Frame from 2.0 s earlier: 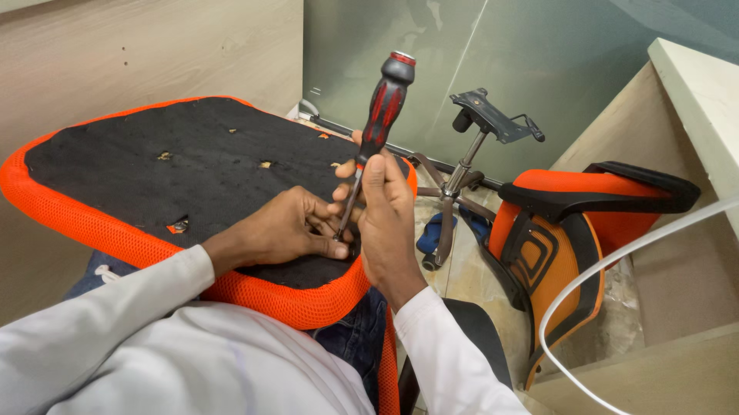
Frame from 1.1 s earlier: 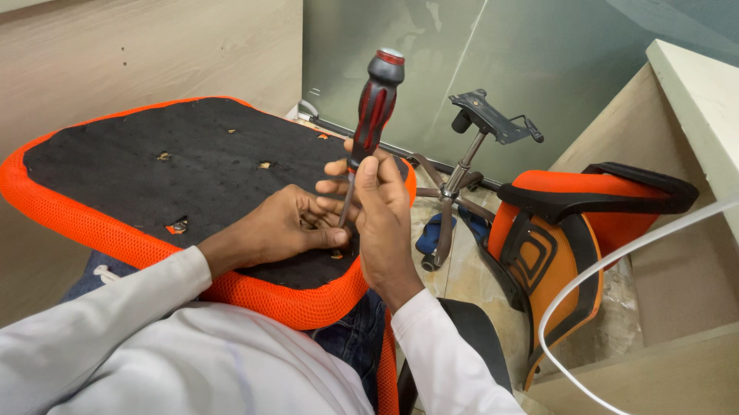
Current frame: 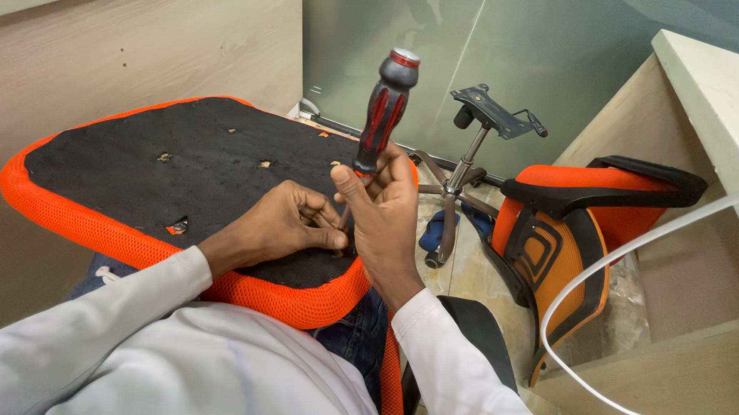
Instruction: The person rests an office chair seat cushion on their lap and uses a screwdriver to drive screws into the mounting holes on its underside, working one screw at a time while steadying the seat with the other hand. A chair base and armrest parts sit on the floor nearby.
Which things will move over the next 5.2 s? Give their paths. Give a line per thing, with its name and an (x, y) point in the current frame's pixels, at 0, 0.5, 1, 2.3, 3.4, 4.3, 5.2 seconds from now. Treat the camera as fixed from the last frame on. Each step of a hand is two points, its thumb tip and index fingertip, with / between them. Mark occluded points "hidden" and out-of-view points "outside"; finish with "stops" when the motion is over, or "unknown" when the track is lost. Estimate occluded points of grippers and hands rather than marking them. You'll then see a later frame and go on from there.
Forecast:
red and black screwdriver: (374, 141) (364, 134) (368, 133) (367, 132) (358, 128) (373, 133) (372, 131)
left hand: (343, 241)/(343, 235) (343, 238)/(349, 232) (342, 243)/(355, 231) (345, 239)/(344, 240) (343, 236)/(358, 234) stops
right hand: (338, 168)/(360, 141) (353, 162)/(340, 146) (374, 155)/(362, 140) (355, 162)/(345, 139) (364, 157)/(356, 135) (375, 155)/(363, 134) (369, 151)/(355, 135)

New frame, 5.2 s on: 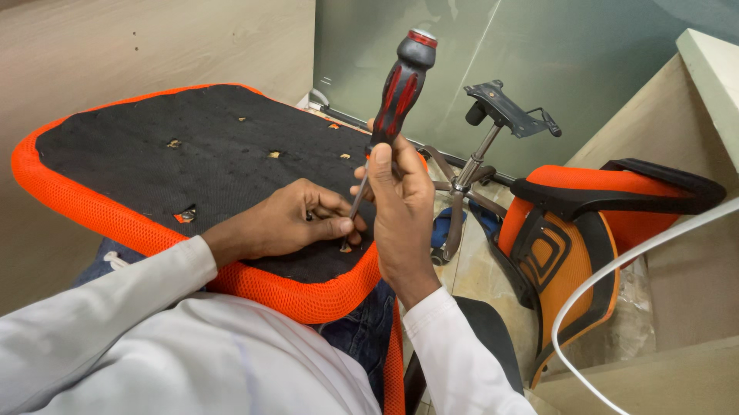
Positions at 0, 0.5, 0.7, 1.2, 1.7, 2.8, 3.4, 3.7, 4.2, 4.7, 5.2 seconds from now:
red and black screwdriver: (387, 127) (380, 125) (380, 128) (398, 132) (395, 130) (394, 130) (389, 127) (377, 124) (394, 129) (413, 140) (418, 137)
left hand: (352, 227)/(365, 228) (353, 237)/(354, 232) (355, 239)/(346, 232) (355, 240)/(365, 234) (356, 246)/(344, 237) (350, 240)/(358, 231) (349, 233)/(366, 230) (352, 239)/(347, 232) (353, 240)/(365, 235) (360, 244)/(342, 234) (350, 237)/(365, 233)
right hand: (383, 147)/(368, 131) (378, 149)/(381, 121) (358, 154)/(362, 128) (394, 148)/(384, 127) (386, 153)/(382, 131) (387, 148)/(370, 127) (376, 152)/(381, 134) (386, 151)/(370, 127) (373, 155)/(381, 123) (388, 147)/(389, 120) (397, 150)/(402, 121)

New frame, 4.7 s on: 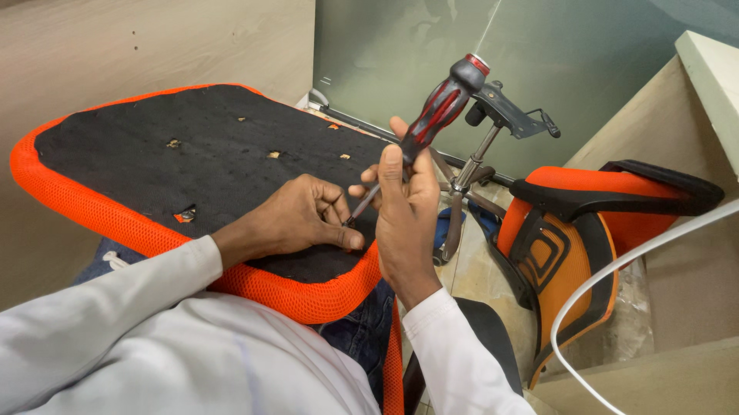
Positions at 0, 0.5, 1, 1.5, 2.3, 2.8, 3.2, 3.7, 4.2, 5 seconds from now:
red and black screwdriver: (416, 141) (421, 138) (401, 128) (376, 124) (358, 126) (348, 122) (354, 121) (364, 122) (370, 121) (382, 123)
small dark screw: (349, 224) (350, 224) (348, 232) (346, 241) hidden hidden hidden hidden hidden hidden
left hand: (361, 244)/(344, 234) (352, 237)/(366, 233) (355, 238)/(342, 234) (356, 224)/(355, 233) (353, 236)/(354, 238) (351, 236)/(335, 228) (354, 242)/(351, 238) (348, 242)/(355, 235) (355, 243)/(352, 229) (358, 241)/(342, 237)
right hand: (391, 147)/(392, 120) (399, 150)/(404, 121) (377, 150)/(379, 120) (380, 150)/(375, 128) (382, 150)/(349, 137) (354, 150)/(338, 132) (374, 143)/(335, 131) (350, 152)/(357, 124) (367, 150)/(365, 119) (382, 149)/(363, 122)

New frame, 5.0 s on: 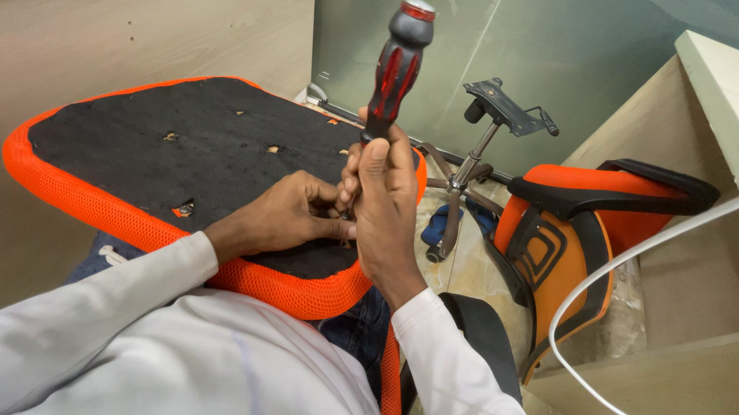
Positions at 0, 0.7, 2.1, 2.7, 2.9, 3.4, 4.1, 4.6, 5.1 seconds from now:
red and black screwdriver: (381, 115) (434, 122) (353, 194) (326, 209) (327, 207) (328, 206) (327, 208) (328, 210) (339, 195)
left hand: (355, 235)/(340, 231) (334, 178)/(346, 193) (288, 175)/(273, 168) (290, 173)/(275, 159) (289, 172)/(274, 158) (284, 172)/(276, 162) (272, 165)/(270, 166) (222, 157)/(225, 155) (52, 91)/(68, 91)
right hand: (381, 142)/(362, 115) (425, 142)/(409, 121) (325, 198)/(326, 181) (305, 212)/(308, 190) (308, 211)/(310, 188) (308, 211)/(313, 187) (306, 211)/(314, 189) (308, 215)/(314, 190) (314, 192)/(327, 172)

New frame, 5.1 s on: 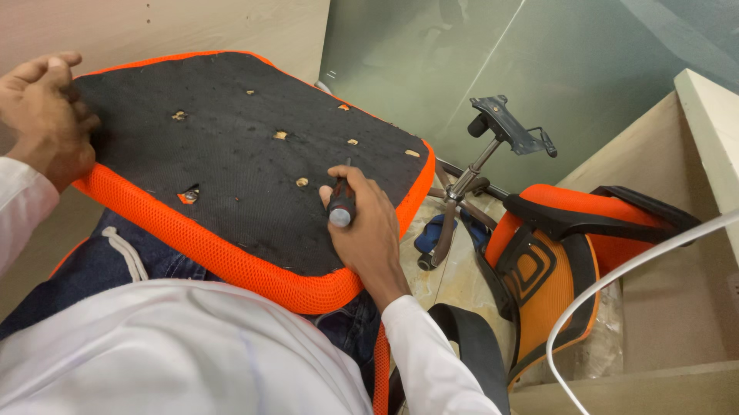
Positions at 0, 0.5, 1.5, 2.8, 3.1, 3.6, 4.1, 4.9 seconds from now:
red and black screwdriver: (343, 195) (341, 193) (326, 204) (340, 187) (344, 185) (383, 163) (392, 139) (394, 117)
left hand: (59, 67)/(75, 69) (26, 57)/(59, 62) (196, 156)/(195, 127) (187, 137)/(187, 123) (195, 131)/(208, 124) (321, 206)/(331, 197) (322, 210)/(331, 200) (326, 215)/(330, 207)
right hand: (319, 190)/(333, 172) (318, 188)/(329, 166) (287, 219)/(317, 195) (308, 195)/(339, 174) (317, 186)/(345, 168) (359, 160)/(374, 152) (369, 125)/(379, 133) (379, 106)/(380, 122)

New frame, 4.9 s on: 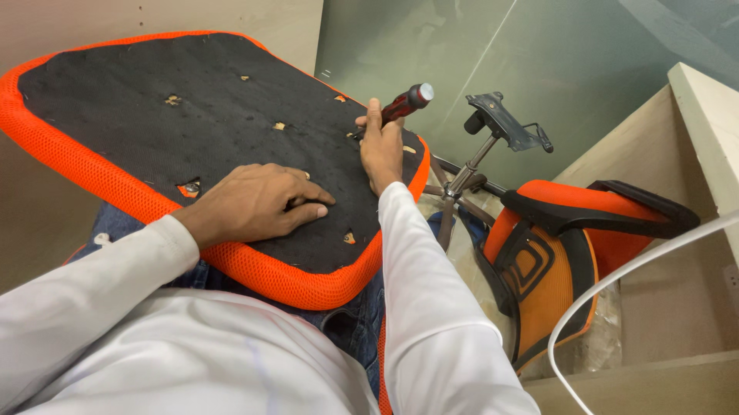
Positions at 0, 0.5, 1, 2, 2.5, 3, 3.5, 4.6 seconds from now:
red and black screwdriver: (390, 112) (418, 124) (391, 102) (382, 98) (381, 100) (309, 117) (312, 125) (355, 135)
orange seat cushion with black underside: (224, 154) (225, 156) (226, 157) (233, 162) (260, 160) (207, 169) stops
left hand: (321, 213)/(325, 204) (317, 217)/(322, 205) (315, 212)/(317, 204) (296, 198)/(292, 189) (245, 181)/(242, 171) (152, 130)/(139, 115) (192, 139)/(179, 133) (255, 111)/(266, 128)
right hand: (375, 101)/(376, 117) (401, 117)/(405, 124) (371, 109)/(391, 101) (359, 114)/(380, 111) (359, 120)/(376, 124) (284, 140)/(305, 143) (286, 146)/(304, 138) (326, 136)/(332, 140)

